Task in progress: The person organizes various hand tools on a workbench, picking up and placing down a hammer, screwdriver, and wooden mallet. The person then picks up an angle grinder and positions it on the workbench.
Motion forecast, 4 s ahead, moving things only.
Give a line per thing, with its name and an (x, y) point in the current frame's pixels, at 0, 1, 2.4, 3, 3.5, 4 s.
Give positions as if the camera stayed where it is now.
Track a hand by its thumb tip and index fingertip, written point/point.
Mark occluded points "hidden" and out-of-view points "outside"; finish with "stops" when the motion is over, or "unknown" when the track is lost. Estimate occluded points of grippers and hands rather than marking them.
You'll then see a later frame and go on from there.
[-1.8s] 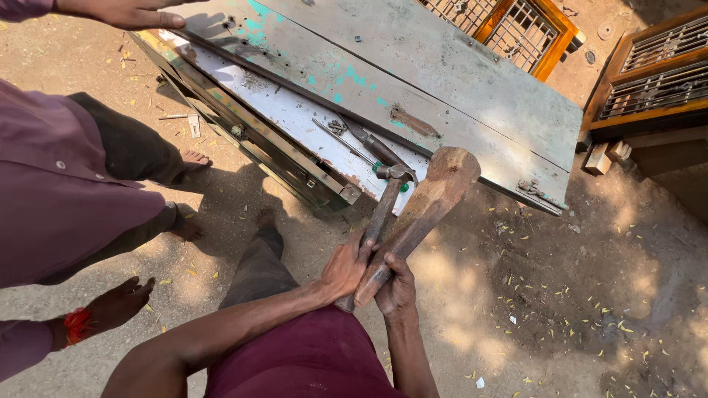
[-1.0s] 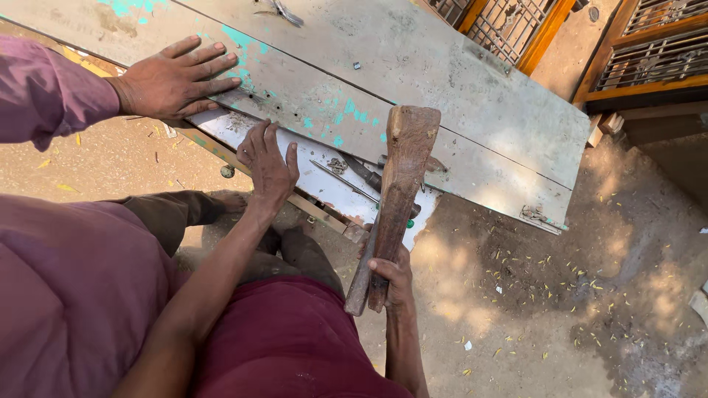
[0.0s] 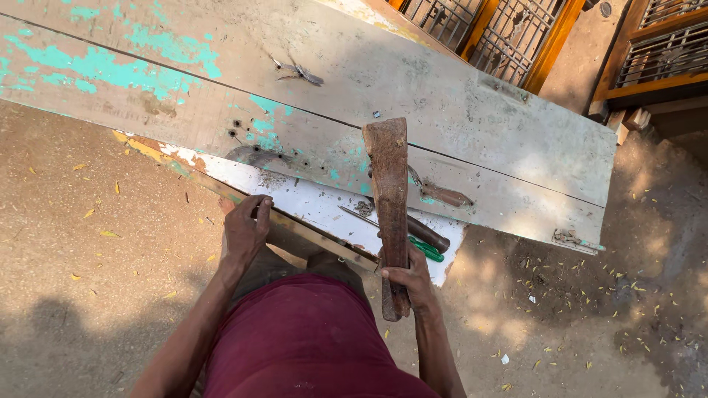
wooden mallet: (391, 208) (351, 249) (361, 234) (361, 205) stops
claw hammer: (387, 290) (299, 254) (289, 200) (295, 202) stops
left hand: (268, 199)/(268, 199) (175, 100)/(171, 104) (176, 98)/(172, 99) (169, 101)/(168, 100) (123, 112)/(130, 111) outside
right hand: (383, 271)/(383, 237) (289, 266)/(314, 250) (327, 219)/(327, 222) (282, 195)/(284, 208) (153, 223)/(156, 226) (182, 237)/(187, 240)

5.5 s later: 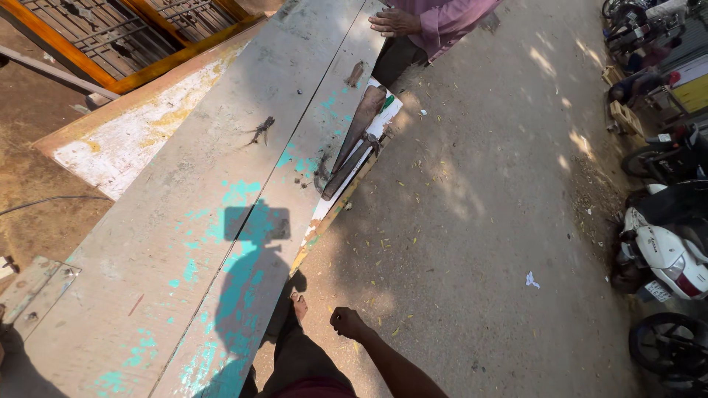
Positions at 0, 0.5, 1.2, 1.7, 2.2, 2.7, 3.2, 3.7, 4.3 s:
right hand: (329, 317)/(331, 321) (330, 322)/(333, 326) (326, 322)/(327, 325) (320, 334)/(321, 336) (323, 327)/(325, 328) (310, 328)/(315, 327) outside outside outside

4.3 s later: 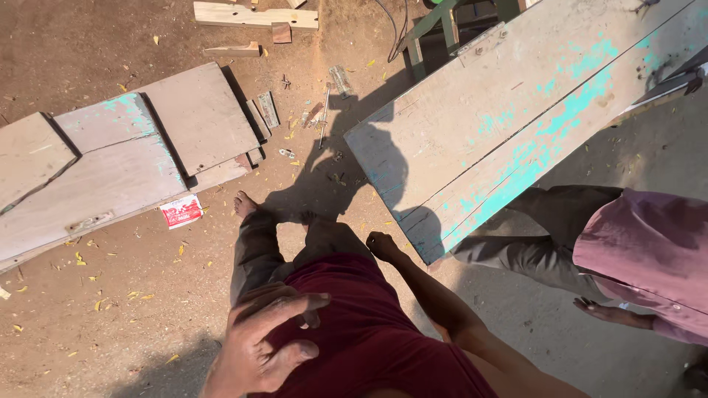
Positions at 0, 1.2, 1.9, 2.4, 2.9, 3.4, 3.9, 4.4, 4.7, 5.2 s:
left hand: (315, 333)/(319, 297) outside outside outside unknown
right hand: (363, 242)/(364, 241) outside outside outside outside outside outside outside outside outside

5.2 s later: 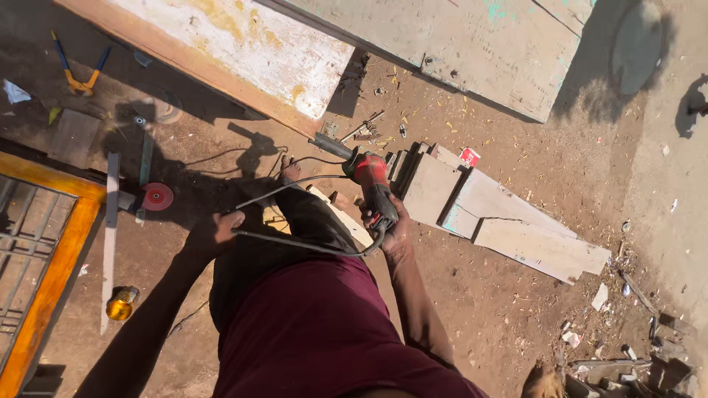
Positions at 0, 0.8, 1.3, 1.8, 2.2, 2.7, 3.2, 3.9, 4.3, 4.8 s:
red angle grinder with green disc: (374, 186) (413, 193) (449, 193) (479, 200) (492, 187) (534, 171) (597, 131) outside outside outside
left hand: (235, 223)/(238, 215) (382, 163)/(379, 165) (468, 126)/(462, 124) (508, 158)/(510, 153) (538, 175)/(537, 173) (561, 176)/(558, 172) (550, 171)/(546, 167) (552, 36)/(544, 34) (552, 15)/(539, 21) outside
right hand: (390, 190)/(369, 188) (462, 210)/(446, 198) (504, 207)/(491, 194) (529, 221)/(518, 205) (542, 194)/(530, 184) (592, 181)/(581, 169) (680, 138)/(657, 136) outside outside outside

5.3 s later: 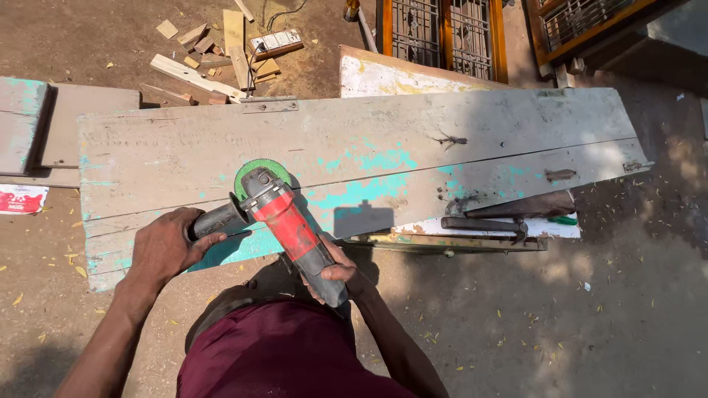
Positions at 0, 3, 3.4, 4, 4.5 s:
red angle grinder with green disc: (292, 230) (330, 169) (311, 174) (297, 176) (287, 162)
right hand: (327, 278)/(305, 240) (376, 234)/(357, 193) (365, 207)/(345, 177) (309, 192)/(306, 189) (294, 176)/(295, 177)

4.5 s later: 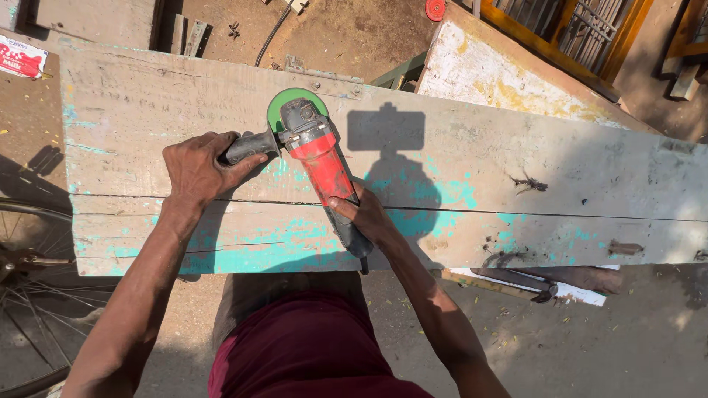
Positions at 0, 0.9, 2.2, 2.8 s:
red angle grinder with green disc: (327, 177) (324, 165) stops
left hand: (264, 159)/(236, 139) (264, 149)/(233, 126) (259, 146)/(226, 122) (258, 146)/(227, 120)
right hand: (331, 200)/(332, 188) (332, 191)/(329, 185) stops

